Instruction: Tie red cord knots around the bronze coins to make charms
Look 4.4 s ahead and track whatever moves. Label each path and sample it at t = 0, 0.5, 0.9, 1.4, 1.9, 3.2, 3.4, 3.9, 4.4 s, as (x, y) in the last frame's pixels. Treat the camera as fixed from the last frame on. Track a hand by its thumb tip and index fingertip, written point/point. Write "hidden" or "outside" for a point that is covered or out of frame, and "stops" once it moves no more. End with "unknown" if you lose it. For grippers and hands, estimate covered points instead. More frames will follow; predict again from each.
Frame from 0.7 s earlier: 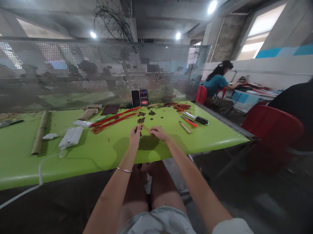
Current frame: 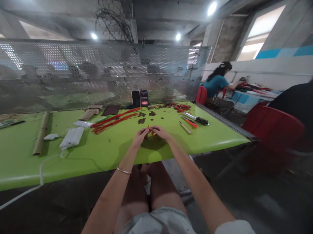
left hand: (150, 130)/(151, 130) (150, 131)/(151, 131) (151, 131)/(150, 131) (150, 132)/(149, 131) (151, 133)/(150, 130) (148, 132)/(150, 130) (147, 134)/(149, 132) (145, 135)/(146, 130) (140, 143)/(142, 140)
right hand: (151, 129)/(148, 130) (150, 129)/(149, 131) (151, 130)/(151, 131) (151, 129)/(150, 131) (152, 128)/(152, 130) (151, 130)/(150, 130) (153, 128)/(152, 128) (153, 129)/(152, 130) (150, 136)/(148, 137)

